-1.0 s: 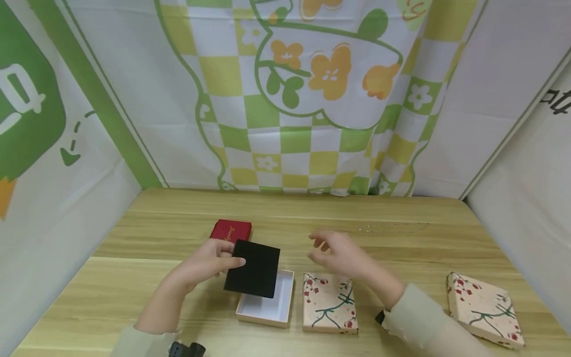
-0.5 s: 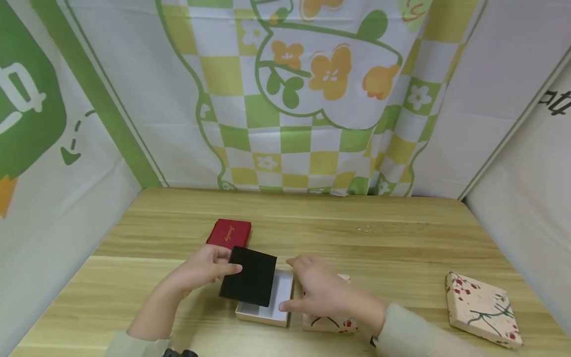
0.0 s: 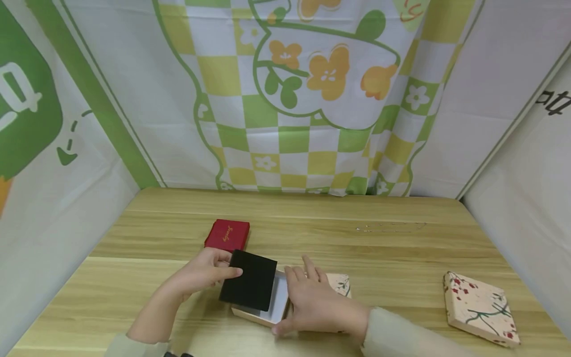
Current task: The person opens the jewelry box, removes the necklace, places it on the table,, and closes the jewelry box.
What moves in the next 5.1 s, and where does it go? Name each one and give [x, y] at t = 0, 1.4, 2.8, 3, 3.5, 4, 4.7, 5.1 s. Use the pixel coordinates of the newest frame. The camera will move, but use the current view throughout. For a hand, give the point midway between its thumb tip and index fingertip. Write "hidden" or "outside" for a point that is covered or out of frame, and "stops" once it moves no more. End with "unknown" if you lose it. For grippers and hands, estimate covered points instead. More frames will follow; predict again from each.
black foam insert: [249, 280] [267, 261] [282, 258] [287, 254] [297, 244] [297, 247] [299, 252] [300, 251]
beige jewelry box base: [265, 299] [281, 267] [284, 260] [288, 256] [297, 246] [297, 248] [299, 252] [300, 252]
left hand: [228, 268] [240, 252] [263, 251] [270, 237] [266, 229] [272, 242] [274, 248] [277, 247]
right hand: [271, 292] [288, 263] [289, 258] [295, 255] [307, 247] [307, 247] stops

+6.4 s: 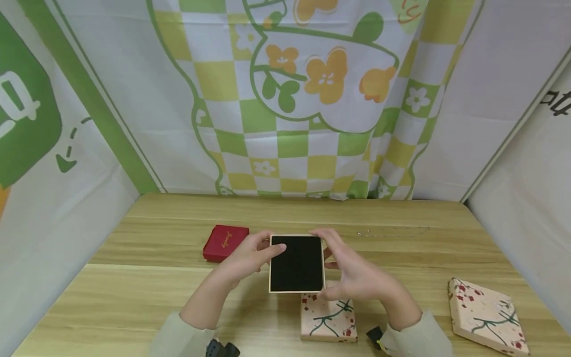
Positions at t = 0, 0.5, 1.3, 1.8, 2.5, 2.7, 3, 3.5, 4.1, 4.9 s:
black foam insert: [296, 264] [296, 267] [292, 254] [282, 254] [274, 255] [271, 255] [271, 255] [271, 254] stops
beige jewelry box base: [296, 265] [296, 268] [292, 255] [282, 255] [274, 256] [271, 256] stops
floral jewelry box lid: [327, 314] [327, 314] [327, 314] [327, 314] [327, 314] [327, 314] [327, 314] [325, 312] [331, 294] [318, 273]
left hand: [274, 247] [277, 248] [263, 251] [261, 251] [254, 253] [251, 253] stops
right hand: [305, 260] [304, 262] [302, 252] [297, 246] [311, 246] [314, 258] [311, 291] [313, 313] [319, 295] [312, 277]

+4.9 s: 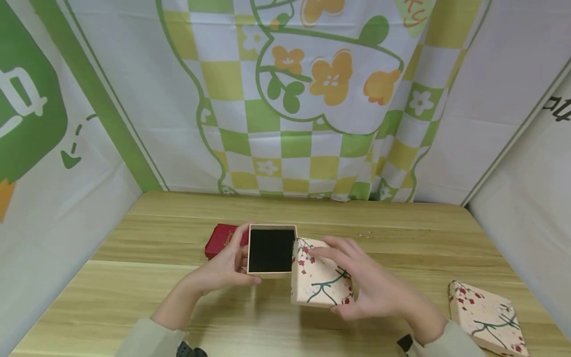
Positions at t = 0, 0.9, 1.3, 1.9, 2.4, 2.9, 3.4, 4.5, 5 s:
floral jewelry box lid: [322, 273] [300, 255] [296, 257] [296, 258] [297, 250] [303, 251] [302, 252] [318, 221] [320, 218]
left hand: [252, 249] [269, 256] [270, 257] [271, 256] [272, 251] [273, 245] [275, 246] [292, 223] [298, 220]
right hand: [314, 277] [291, 259] [287, 260] [286, 261] [316, 246] [314, 247] [312, 247] [324, 220] [325, 215]

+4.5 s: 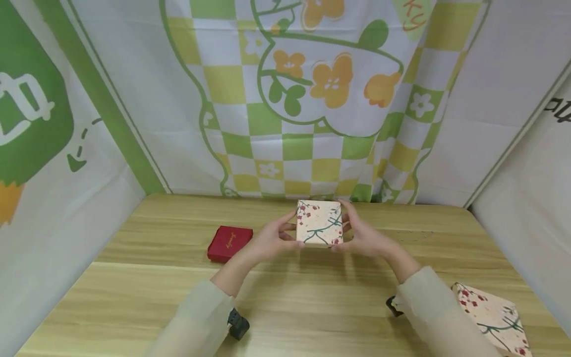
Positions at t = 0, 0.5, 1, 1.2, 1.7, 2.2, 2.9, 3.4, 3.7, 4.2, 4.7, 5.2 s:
red jewelry box lid with gold lettering: [230, 242] [230, 242] [230, 242] [230, 242] [230, 242] [230, 242] [230, 242] [230, 242] [229, 242] [240, 240] [256, 235] [270, 239]
left hand: [294, 225] [300, 221] [302, 222] [303, 222] [295, 220] [250, 215] [216, 228] [216, 237] [217, 239] [224, 238] [239, 234] [251, 237]
right hand: [326, 221] [326, 216] [327, 215] [328, 215] [327, 216] [311, 206] [254, 234] [238, 241] [236, 243] [246, 239] [261, 235] [276, 239]

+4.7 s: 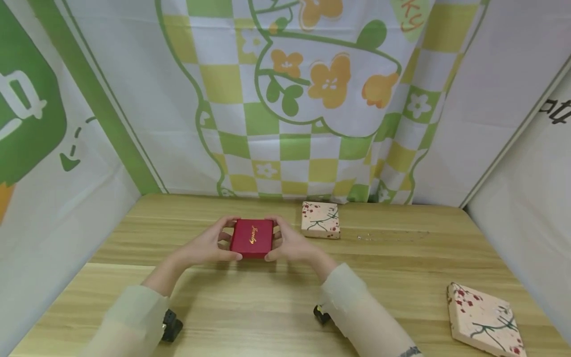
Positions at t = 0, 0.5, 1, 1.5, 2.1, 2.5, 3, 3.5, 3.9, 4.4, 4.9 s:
red jewelry box lid with gold lettering: [252, 236] [267, 240] [286, 247] [299, 253] [304, 257] [304, 256] [305, 258] [306, 257] [300, 257] [302, 256] [308, 251]
left hand: [236, 235] [248, 237] [262, 245] [270, 252] [276, 256] [275, 256] [276, 258] [276, 259] [278, 257] [279, 257] [274, 255]
right hand: [258, 236] [273, 239] [290, 247] [298, 253] [302, 256] [302, 255] [304, 256] [306, 254] [301, 255] [302, 255] [310, 250]

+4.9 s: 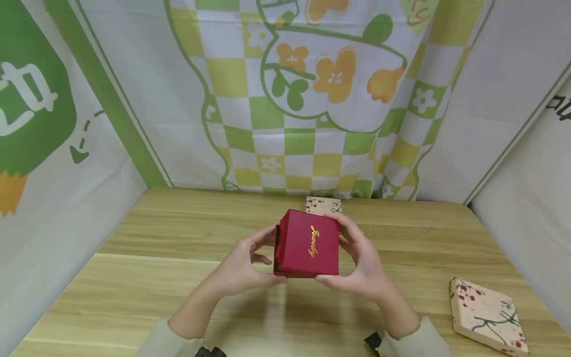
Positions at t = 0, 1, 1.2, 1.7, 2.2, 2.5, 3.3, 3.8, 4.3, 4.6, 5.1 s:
red jewelry box lid with gold lettering: [312, 243] [324, 249] [308, 267] [278, 300] [267, 304] stops
red jewelry box base with pendant necklace: [280, 250] [276, 242] [271, 240] [269, 240] [272, 244] [274, 247] [295, 263] [298, 264] [307, 235] [310, 230] [312, 227]
left hand: [278, 248] [255, 240] [249, 239] [247, 238] [250, 241] [252, 242] [278, 253] [282, 251] [282, 236] [282, 225] [285, 225]
right hand: [314, 243] [322, 247] [307, 262] [277, 293] [270, 302] [278, 284] [298, 243] [303, 252] [312, 233] [316, 229] [318, 229]

